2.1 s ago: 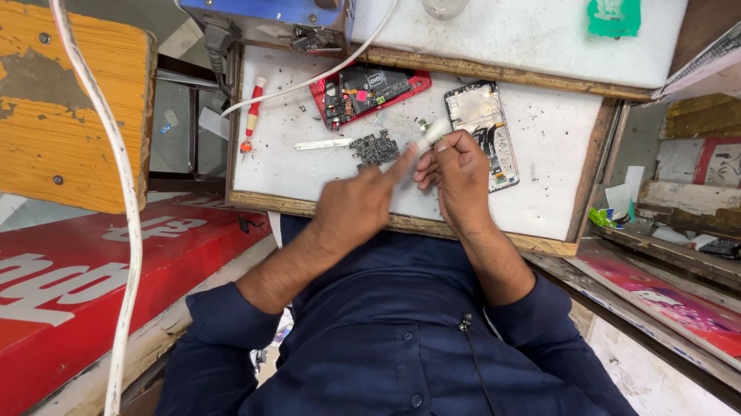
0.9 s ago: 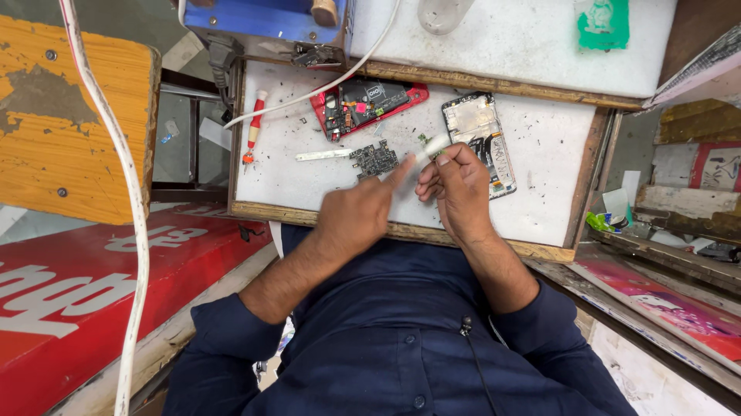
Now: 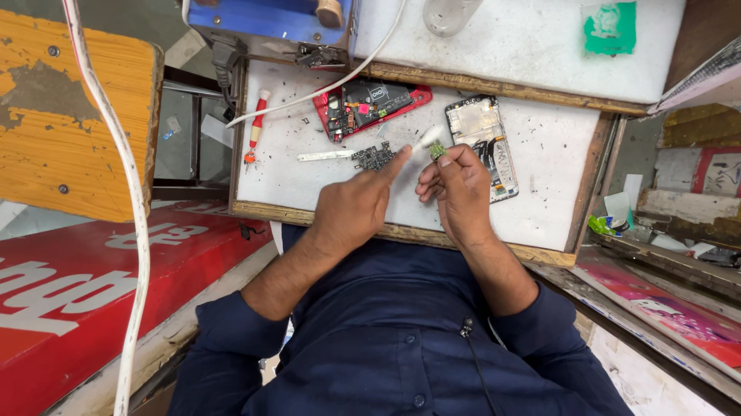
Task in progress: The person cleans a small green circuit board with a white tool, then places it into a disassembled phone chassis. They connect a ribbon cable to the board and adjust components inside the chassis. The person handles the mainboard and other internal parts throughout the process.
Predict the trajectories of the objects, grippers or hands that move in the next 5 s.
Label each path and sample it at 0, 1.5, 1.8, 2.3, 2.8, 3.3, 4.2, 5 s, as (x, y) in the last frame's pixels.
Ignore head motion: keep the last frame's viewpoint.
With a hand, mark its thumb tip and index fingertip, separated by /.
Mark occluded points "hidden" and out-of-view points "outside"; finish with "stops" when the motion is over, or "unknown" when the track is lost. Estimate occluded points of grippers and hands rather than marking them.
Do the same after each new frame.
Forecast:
white cleaning brush: (412, 150) (290, 140) (290, 154) stops
small green circuit board: (437, 150) (424, 162) (418, 177) (422, 170) (420, 173) (417, 169) (415, 175) (413, 182)
metal tweezers: (325, 155) (325, 155) (325, 155) (341, 154) (350, 151) (344, 155) (334, 164) (334, 164)
left hand: (390, 191)/(411, 155) (287, 160)/(279, 139) (319, 165)/(312, 144) (329, 172)/(321, 152) (337, 173)/(326, 159) (375, 158)/(371, 144) (387, 198)/(391, 189) (404, 185)/(404, 174)
right hand: (445, 156)/(439, 164) (438, 161)/(429, 168) (430, 174)/(433, 170) (416, 190)/(423, 151) (421, 188)/(425, 154) (418, 191)/(423, 155) (410, 197)/(422, 163) (410, 202)/(425, 169)

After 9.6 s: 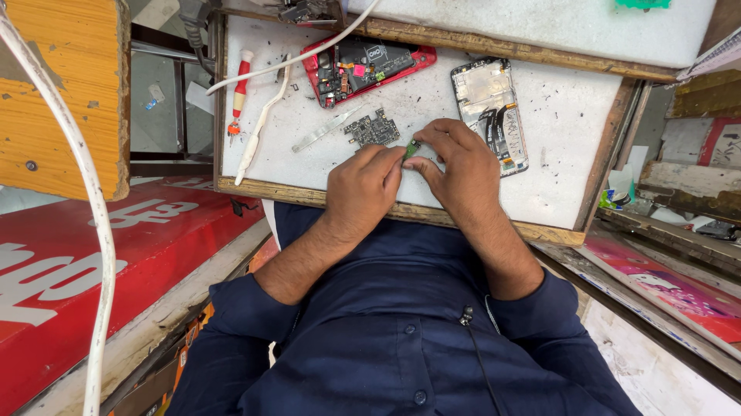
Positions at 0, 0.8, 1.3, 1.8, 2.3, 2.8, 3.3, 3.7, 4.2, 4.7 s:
metal tweezers: (324, 131) (324, 131) (324, 131) (324, 131) (324, 131) (324, 131) (342, 125) (318, 136) (315, 133) (312, 131)
left hand: (400, 162)/(401, 148) (314, 87)/(311, 74) (374, 161)/(363, 133) (411, 172)/(408, 147) (413, 172)/(418, 146) (412, 165)/(415, 138) (341, 142)/(331, 127) (311, 151)/(308, 142) (312, 141)/(318, 116) (309, 20)/(284, 6)
right hand: (403, 167)/(421, 136) (416, 159)/(420, 150) (412, 165)/(418, 150) (424, 159)/(427, 140) (432, 153)/(439, 148) (429, 157)/(428, 143) (419, 156)/(422, 137) stops

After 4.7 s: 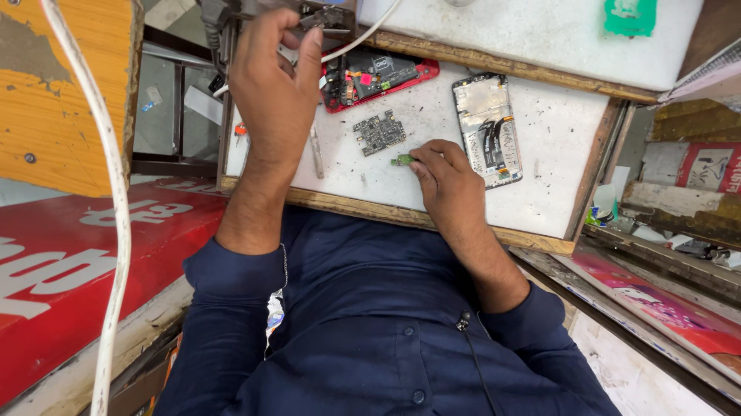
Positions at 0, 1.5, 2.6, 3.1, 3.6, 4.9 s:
small green circuit board: (403, 159) (401, 162) (400, 163) (399, 163) (400, 163) (399, 175)
left hand: (314, 34)/(291, 19) (391, 166)/(394, 155) (394, 163)/(393, 152) (393, 162)/(392, 152) (388, 163)/(387, 155) (304, 126)/(295, 126)
right hand: (413, 165)/(414, 153) (407, 170)/(410, 157) (406, 169)/(409, 156) (407, 168)/(409, 155) (408, 169)/(413, 159) (406, 179)/(406, 173)

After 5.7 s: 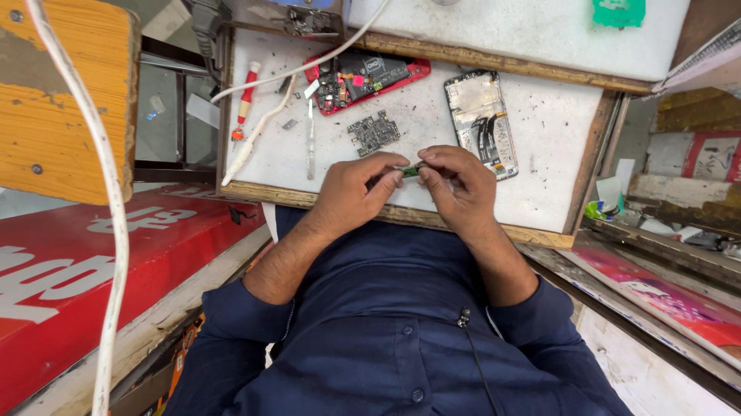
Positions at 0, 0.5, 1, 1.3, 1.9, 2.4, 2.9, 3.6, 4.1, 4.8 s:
small green circuit board: (410, 171) (407, 161) (408, 165) (413, 165) (393, 165) (412, 174) (369, 148) (355, 134) stops
silver phone chassis: (480, 125) (481, 130) (465, 130) (465, 131) (466, 135) (466, 134) stops
black ribbon cable with orange connector: (491, 136) (491, 136) (491, 136) (491, 136) (471, 138) (474, 131) (388, 130) (365, 119) stops
left hand: (398, 175)/(403, 164) (399, 166)/(396, 162) (399, 168)/(398, 162) (403, 170)/(404, 162) (383, 169)/(383, 156) (403, 180)/(402, 169) (359, 154)/(354, 141) (433, 206)/(437, 168) (439, 205)/(436, 159) (451, 184)/(441, 134)
right hand: (422, 171)/(430, 158) (519, 157)/(524, 140) (499, 170)/(498, 154) (465, 184)/(471, 164) (464, 170)/(467, 165) (477, 163)/(481, 160) (377, 170)/(380, 162) (465, 183)/(473, 156) (454, 175)/(459, 152) (457, 180)/(458, 159)

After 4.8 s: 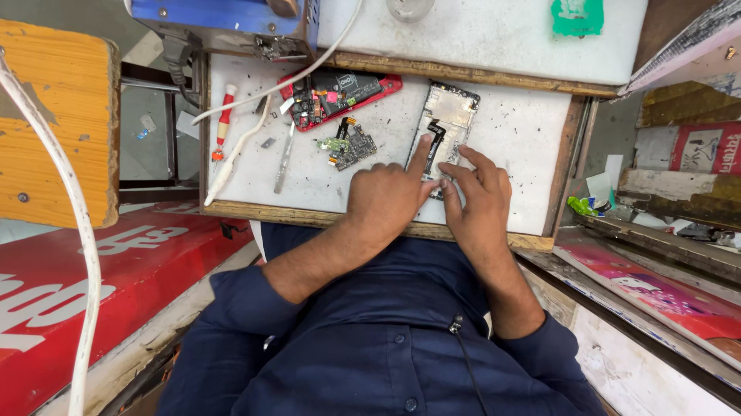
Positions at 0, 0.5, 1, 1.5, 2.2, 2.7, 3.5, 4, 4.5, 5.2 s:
left hand: (437, 190)/(425, 141) (435, 177)/(425, 130) (437, 172)/(427, 126) (429, 193)/(421, 147) (423, 208)/(416, 163) (432, 206)/(424, 157) (423, 222)/(413, 171) (419, 223)/(413, 172) (423, 240)/(415, 183) (410, 210)/(410, 168)
right hand: (443, 185)/(442, 164) (441, 202)/(445, 184) (438, 202)/(445, 186) (438, 201)/(446, 187) (439, 207)/(447, 193) stops

